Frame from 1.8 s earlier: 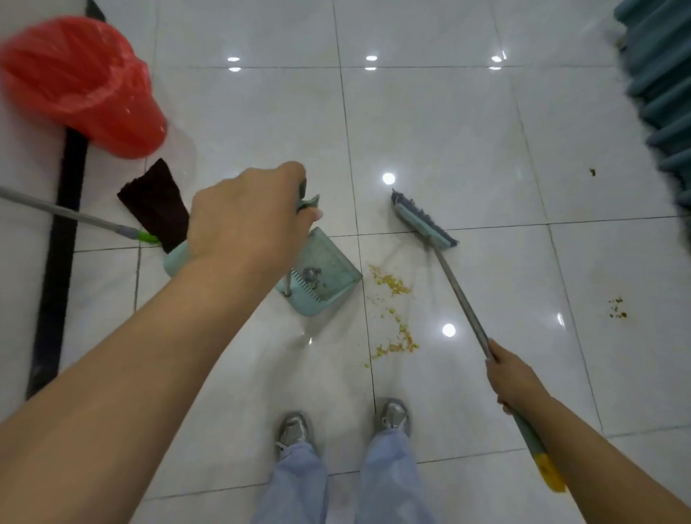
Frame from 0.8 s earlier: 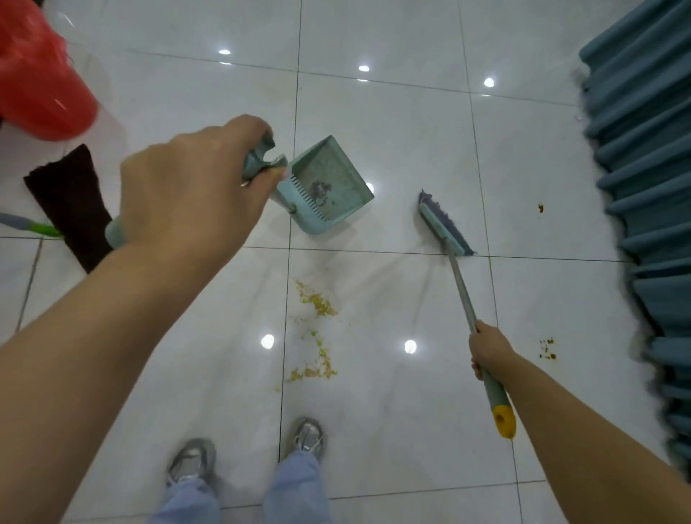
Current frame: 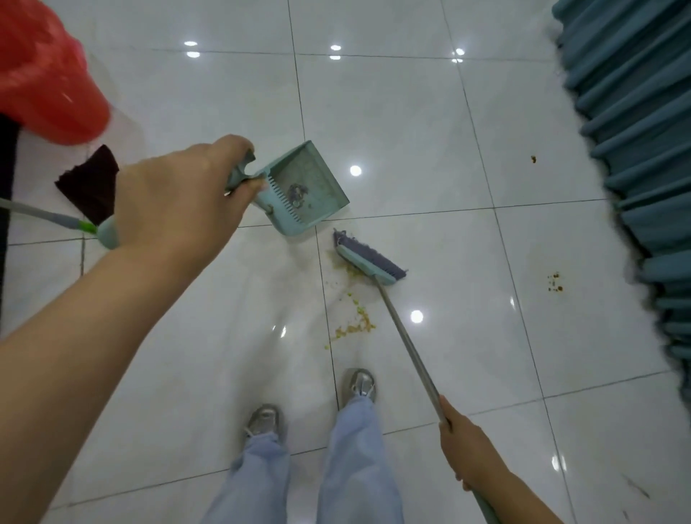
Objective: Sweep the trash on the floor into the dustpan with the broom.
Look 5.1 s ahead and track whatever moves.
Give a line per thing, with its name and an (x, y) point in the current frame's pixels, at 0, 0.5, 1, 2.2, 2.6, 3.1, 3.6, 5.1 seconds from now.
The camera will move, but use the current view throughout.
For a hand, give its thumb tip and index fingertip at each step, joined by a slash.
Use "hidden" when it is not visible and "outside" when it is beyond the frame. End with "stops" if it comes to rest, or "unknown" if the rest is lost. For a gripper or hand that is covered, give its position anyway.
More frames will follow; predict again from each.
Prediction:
teal broom with yellow-tipped handle: (412, 351) (365, 348) (389, 426) (416, 480) outside (352, 433) (419, 523) outside
teal long-handled dustpan: (300, 190) (162, 257) (169, 301) (200, 472) (61, 507) outside outside outside
pile of yellow crumbs: (355, 303) (343, 316) (342, 357) (335, 508) (303, 371) (311, 355) stops
left hand: (266, 175)/(245, 153) (99, 209)/(75, 187) (44, 263)/(18, 241) (95, 466)/(55, 424) outside outside outside outside
right hand: (444, 416)/(441, 390) (392, 409)/(389, 379) (442, 518)/(432, 478) outside outside (388, 487)/(379, 449) outside outside

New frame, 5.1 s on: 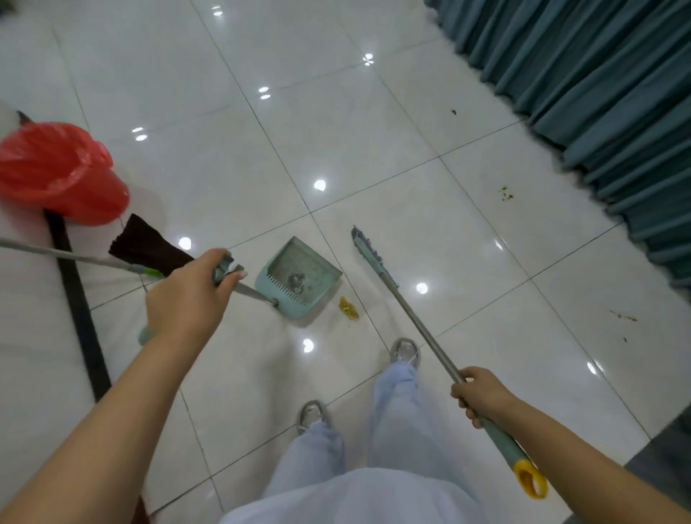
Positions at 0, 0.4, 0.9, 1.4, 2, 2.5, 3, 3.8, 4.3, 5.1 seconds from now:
teal broom with yellow-tipped handle: (426, 335) (458, 259) (495, 170) (477, 69) outside outside outside outside outside outside
teal long-handled dustpan: (297, 280) (387, 196) (440, 104) (430, 10) outside outside outside outside outside outside
left hand: (245, 267)/(229, 256) (344, 167)/(325, 162) (406, 70)/(388, 72) outside outside outside outside outside outside outside
right hand: (458, 396)/(457, 386) (489, 303)/(485, 300) (523, 208)/(518, 209) (503, 96)/(499, 97) (506, 11)/(501, 16) outside outside outside outside outside

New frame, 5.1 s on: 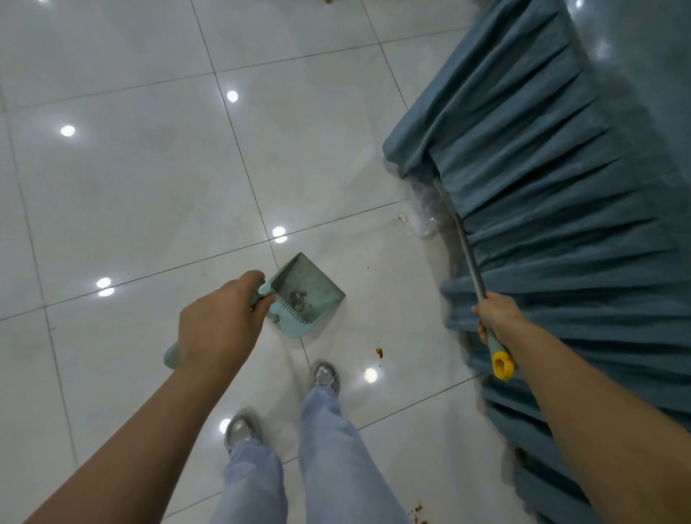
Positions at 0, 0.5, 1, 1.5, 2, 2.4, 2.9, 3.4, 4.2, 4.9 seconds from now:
teal broom with yellow-tipped handle: (470, 259) (427, 287) (436, 259) (417, 313) (417, 326) (435, 271) (446, 260) (394, 333) (429, 320) (418, 324)
teal long-handled dustpan: (301, 296) (299, 287) (306, 278) (312, 299) (304, 316) (308, 299) (312, 280) (292, 328) (276, 351) (299, 311)
left hand: (272, 291)/(259, 285) (263, 284)/(249, 275) (271, 279)/(257, 271) (275, 292)/(259, 284) (269, 297)/(255, 289) (270, 290)/(255, 284) (274, 280)/(258, 271) (262, 306)/(247, 299) (233, 333)/(217, 324) (250, 294)/(235, 285)
right hand: (479, 309)/(476, 304) (448, 341)/(442, 320) (444, 302)/(438, 298) (437, 369)/(435, 347) (443, 390)/(443, 361) (449, 311)/(443, 308) (459, 295)/(453, 294) (410, 384)/(406, 365) (443, 365)/(436, 355) (442, 377)/(439, 352)

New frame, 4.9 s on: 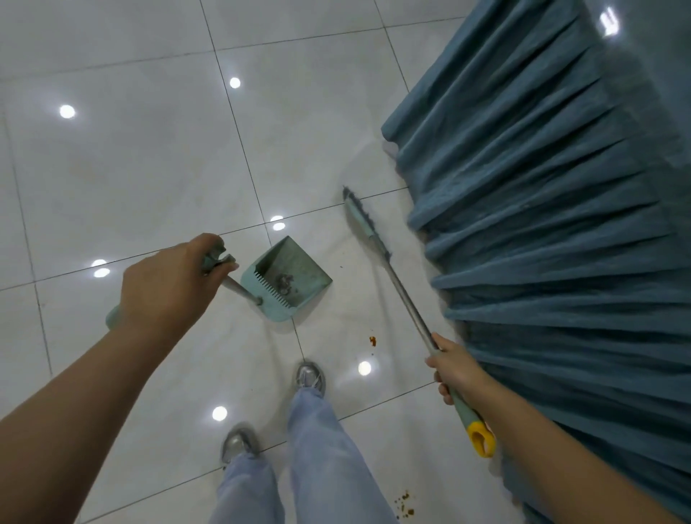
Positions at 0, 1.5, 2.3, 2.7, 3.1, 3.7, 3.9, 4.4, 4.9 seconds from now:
teal broom with yellow-tipped handle: (409, 305) (336, 393) (266, 420) (197, 501) (233, 443) (212, 472) (217, 436) outside outside
teal long-handled dustpan: (285, 280) (156, 422) (86, 488) (39, 513) outside outside outside outside outside
left hand: (234, 259)/(219, 249) (99, 413)/(86, 392) outside outside outside outside outside outside outside
right hand: (432, 358)/(430, 333) (357, 450)/(346, 433) (277, 472)/(290, 433) outside (262, 500)/(266, 464) (261, 508)/(256, 488) (255, 473)/(258, 452) outside outside

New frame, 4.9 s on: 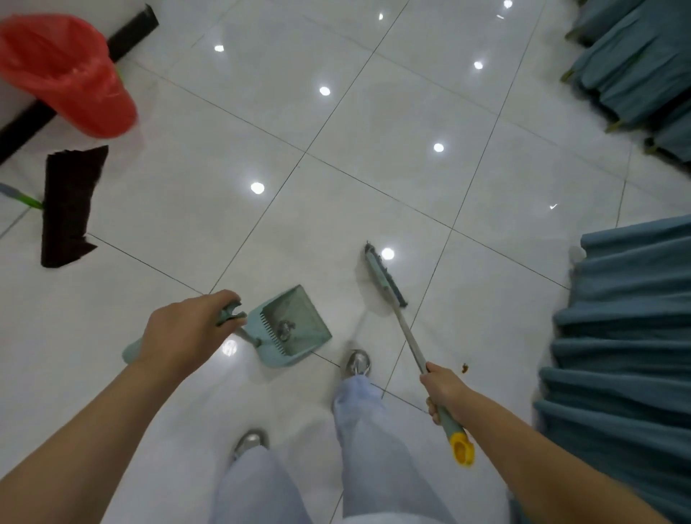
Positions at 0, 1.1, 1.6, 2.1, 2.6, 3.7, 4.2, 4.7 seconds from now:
teal broom with yellow-tipped handle: (411, 340) outside outside outside outside outside outside outside
teal long-handled dustpan: (287, 326) outside outside outside outside outside outside outside
pile of yellow crumbs: hidden hidden (92, 425) (92, 425) (92, 425) hidden (31, 478) (9, 506)
left hand: (246, 315)/(234, 304) outside/(64, 512) outside outside outside outside outside outside
right hand: (428, 375)/(423, 371) outside outside outside outside outside outside outside

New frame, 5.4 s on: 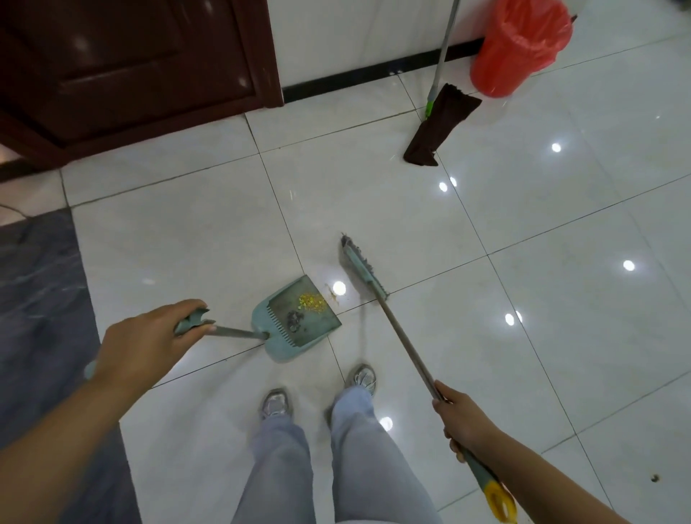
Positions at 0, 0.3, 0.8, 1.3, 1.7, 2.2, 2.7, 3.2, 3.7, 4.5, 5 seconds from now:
teal broom with yellow-tipped handle: (411, 351) (343, 357) (345, 366) (277, 398) (297, 375) (272, 421) (405, 376) (366, 425) (307, 428) outside outside
teal long-handled dustpan: (295, 318) (249, 320) (210, 328) (168, 347) (141, 364) (147, 381) (267, 377) (287, 379) (170, 443) outside outside
pile of yellow crumbs: (310, 301) (288, 304) (279, 305) (256, 309) (242, 313) (236, 316) (300, 321) (300, 323) (250, 343) (168, 409) (220, 405)
left hand: (211, 325)/(203, 309) (193, 327)/(185, 314) (146, 338)/(138, 325) (107, 353)/(100, 336) (72, 378)/(66, 362) (40, 413)/(39, 388) (205, 375)/(201, 354) (212, 384)/(206, 366) (78, 475)/(75, 451) outside outside
right hand: (439, 397)/(434, 379) (364, 399)/(362, 381) (372, 420)/(376, 396) (314, 451)/(312, 426) (313, 415)/(318, 421) (307, 482)/(305, 453) (413, 424)/(416, 407) (402, 491)/(397, 458) (328, 474)/(328, 451) outside outside

